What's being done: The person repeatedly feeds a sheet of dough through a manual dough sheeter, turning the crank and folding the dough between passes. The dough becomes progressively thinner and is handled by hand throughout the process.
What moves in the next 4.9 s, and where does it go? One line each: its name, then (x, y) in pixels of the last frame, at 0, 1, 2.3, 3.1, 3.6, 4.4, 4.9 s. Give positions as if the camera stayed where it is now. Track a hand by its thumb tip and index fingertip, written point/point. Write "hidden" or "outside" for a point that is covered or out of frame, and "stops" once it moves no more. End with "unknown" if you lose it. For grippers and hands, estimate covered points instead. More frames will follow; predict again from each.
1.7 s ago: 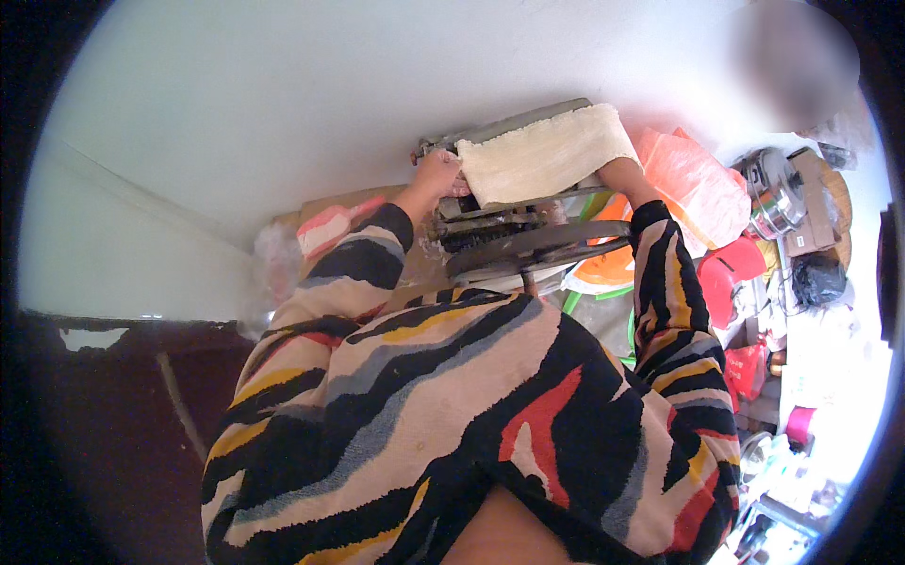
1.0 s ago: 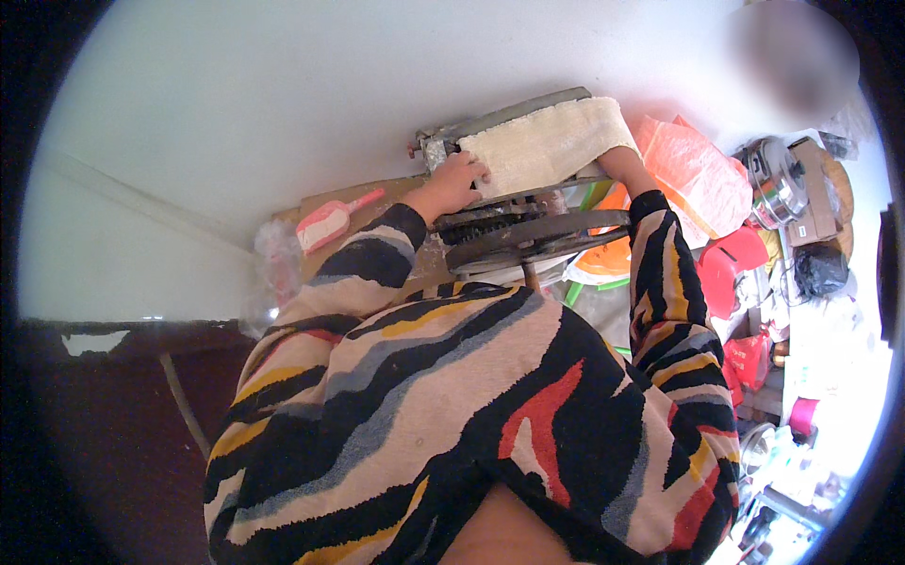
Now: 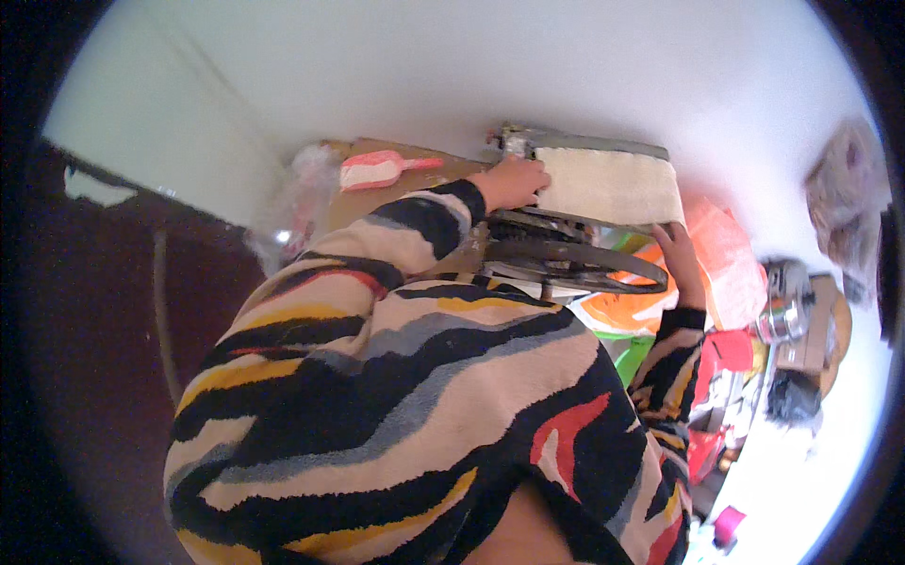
left hand: (533, 202)/(542, 186) (378, 155)/(375, 154) (436, 127)/(437, 122) (631, 157)/(631, 151) (648, 159)/(652, 159) (634, 152)/(645, 149) (609, 170)/(622, 167)
right hand: (655, 228)/(659, 218) (654, 252)/(647, 248) (656, 255)/(643, 254) (650, 253)/(639, 258) (638, 242)/(630, 250) stops

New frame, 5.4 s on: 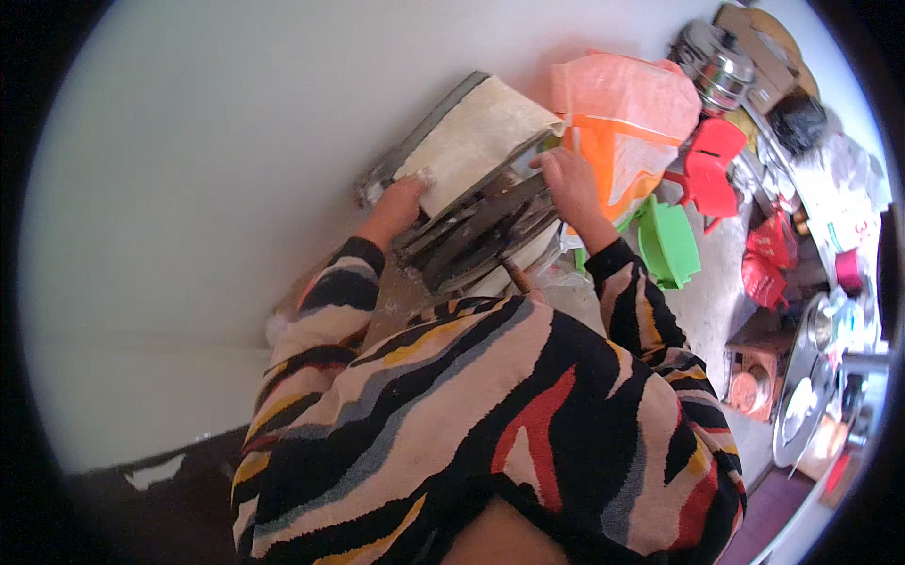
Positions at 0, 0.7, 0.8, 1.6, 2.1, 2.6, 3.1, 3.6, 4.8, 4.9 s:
metal crank wheel with wooden handle: (495, 236) (495, 236) (495, 236) (516, 229) (491, 229) (468, 236) (514, 229) (530, 233) stops
left hand: (412, 194)/(429, 183) (412, 206)/(423, 199) (412, 206)/(423, 199) (414, 210)/(420, 206) (416, 206)/(418, 207) (410, 200)/(414, 189) stops
right hand: (544, 162)/(542, 168) (596, 210)/(597, 203) (586, 223)/(588, 217) (466, 314)/(471, 306) (454, 303)/(457, 295) (531, 238)/(528, 224) (598, 204)/(602, 198) (510, 288)/(512, 277) (594, 217)/(593, 209) (571, 235)/(574, 227)

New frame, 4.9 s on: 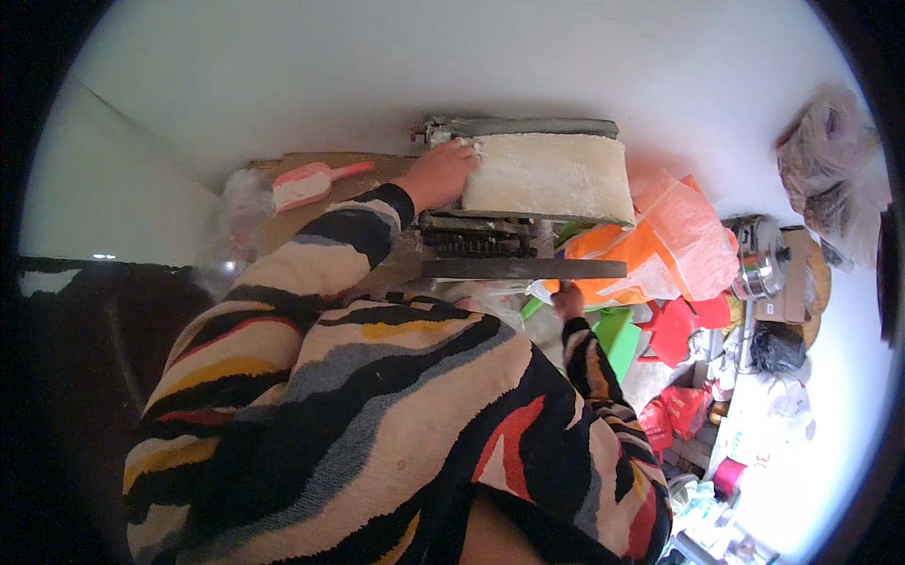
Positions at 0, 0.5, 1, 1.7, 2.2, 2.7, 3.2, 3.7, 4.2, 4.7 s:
right hand: (550, 293)/(557, 288) (415, 294)/(423, 302) (535, 296)/(541, 297) (480, 299)/(482, 294) (419, 292)/(427, 300) (603, 289)/(609, 291) (480, 302)/(480, 290) (432, 293)/(439, 296) (603, 292)/(610, 293) (462, 301)/(466, 293)

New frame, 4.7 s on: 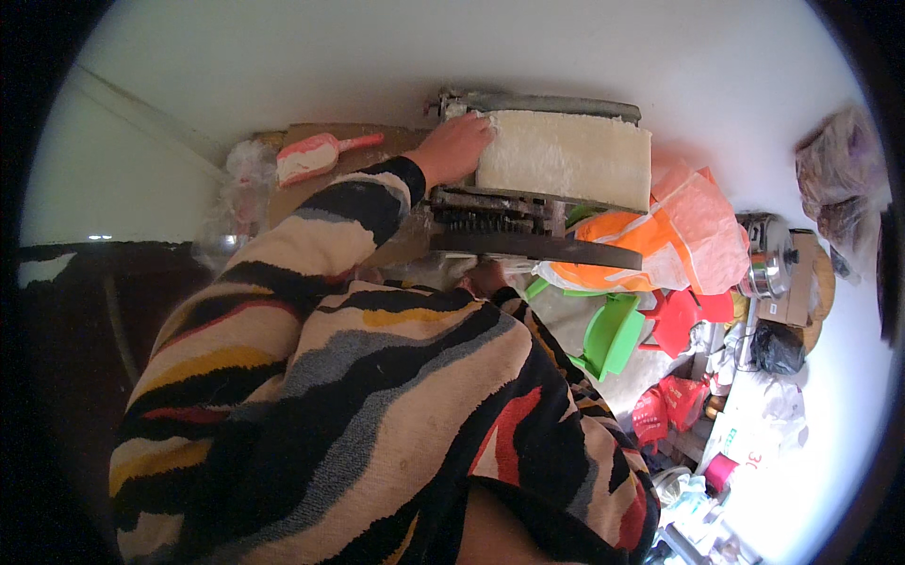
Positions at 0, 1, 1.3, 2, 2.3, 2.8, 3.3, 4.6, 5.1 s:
right hand: (468, 279)/(473, 271) (607, 280)/(615, 281) (512, 282)/(513, 277) (472, 278)/(476, 281) (612, 280)/(613, 280) (494, 271)/(497, 274) (436, 272)/(439, 273) (419, 274)/(422, 277) (602, 281)/(604, 279)

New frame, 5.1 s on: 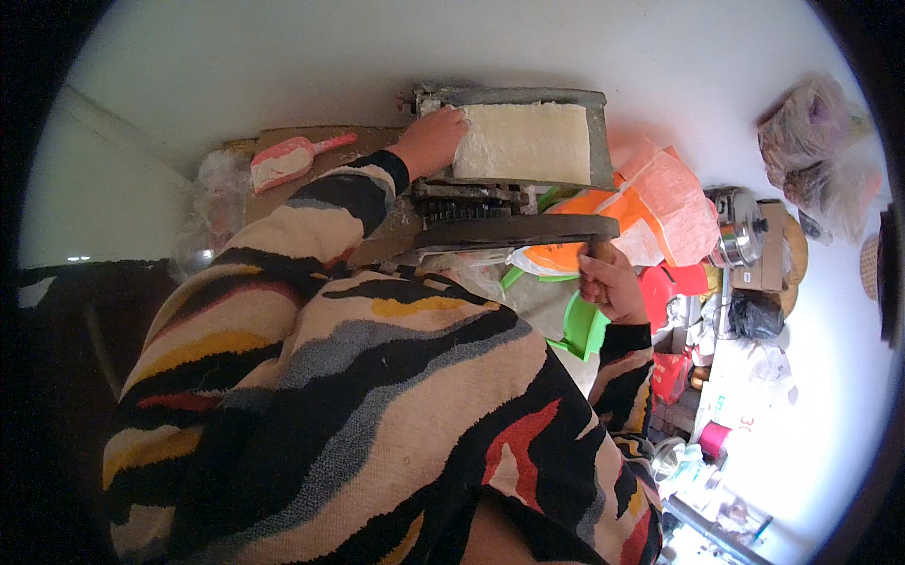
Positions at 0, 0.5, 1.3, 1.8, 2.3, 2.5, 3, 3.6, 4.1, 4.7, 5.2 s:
metal crank wheel with wooden handle: (515, 233) (509, 240) (514, 236) (512, 240) (510, 234) (481, 239) (480, 241) (530, 232) (561, 246) (569, 251) (579, 264)
left hand: (451, 140)/(462, 128) (446, 140)/(459, 128) (450, 139)/(463, 126) (446, 140)/(460, 127) (452, 141)/(462, 130) (455, 141)/(464, 132) (313, 142)/(322, 125) (305, 163)/(304, 156) (298, 160)/(296, 153) (324, 110)/(322, 100) (499, 93)/(503, 85)
right hand: (582, 258)/(584, 255) (490, 266)/(493, 265) (514, 264)/(514, 260) (551, 261)/(552, 260) (404, 266)/(406, 266) (440, 266)/(443, 264) (528, 264)/(532, 252) (523, 266)/(526, 253) (518, 265)/(520, 254) (512, 264)/(514, 252) (509, 267)/(511, 252)

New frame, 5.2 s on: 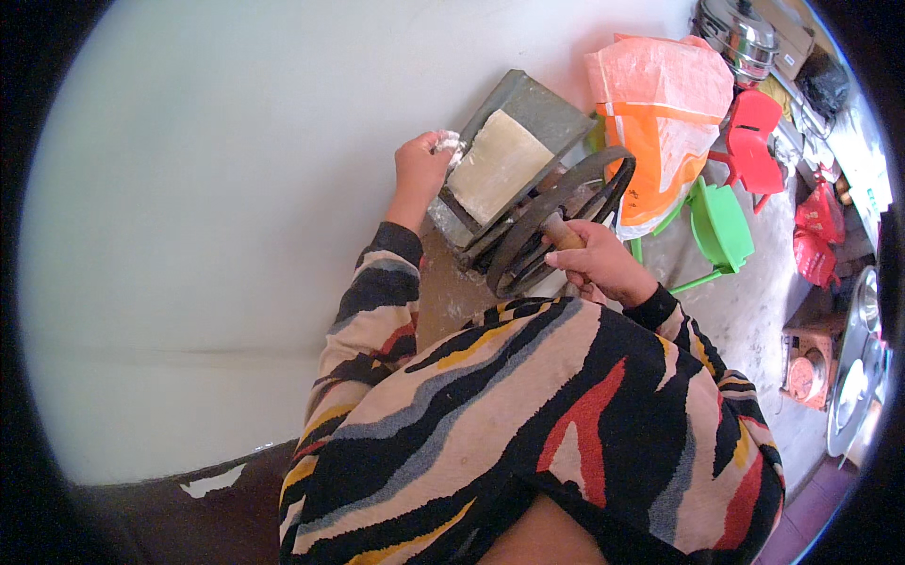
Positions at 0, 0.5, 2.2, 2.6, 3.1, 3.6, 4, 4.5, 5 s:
pale dough sheet: (498, 165) (498, 165) (512, 165) (506, 171) (504, 168) (502, 164) (491, 171) (480, 182) (479, 168)
metal crank wheel with wooden handle: (560, 222) (564, 221) (543, 222) (579, 239) (553, 234) stops
left hand: (451, 150)/(449, 141) (470, 141)/(475, 129) (474, 199)/(480, 188) (462, 198)/(471, 185) (459, 196)/(466, 182) (469, 199)/(469, 180) (456, 181)/(463, 178) (462, 186)/(463, 180) (458, 169)/(460, 159)
right hand: (552, 261)/(551, 247) (550, 262)/(554, 253) (654, 185)/(660, 180) (599, 255)/(602, 249) (649, 184)/(649, 181) (521, 137)/(536, 125) (502, 153)/(509, 152) (481, 170)/(495, 164) (477, 157)/(486, 155)

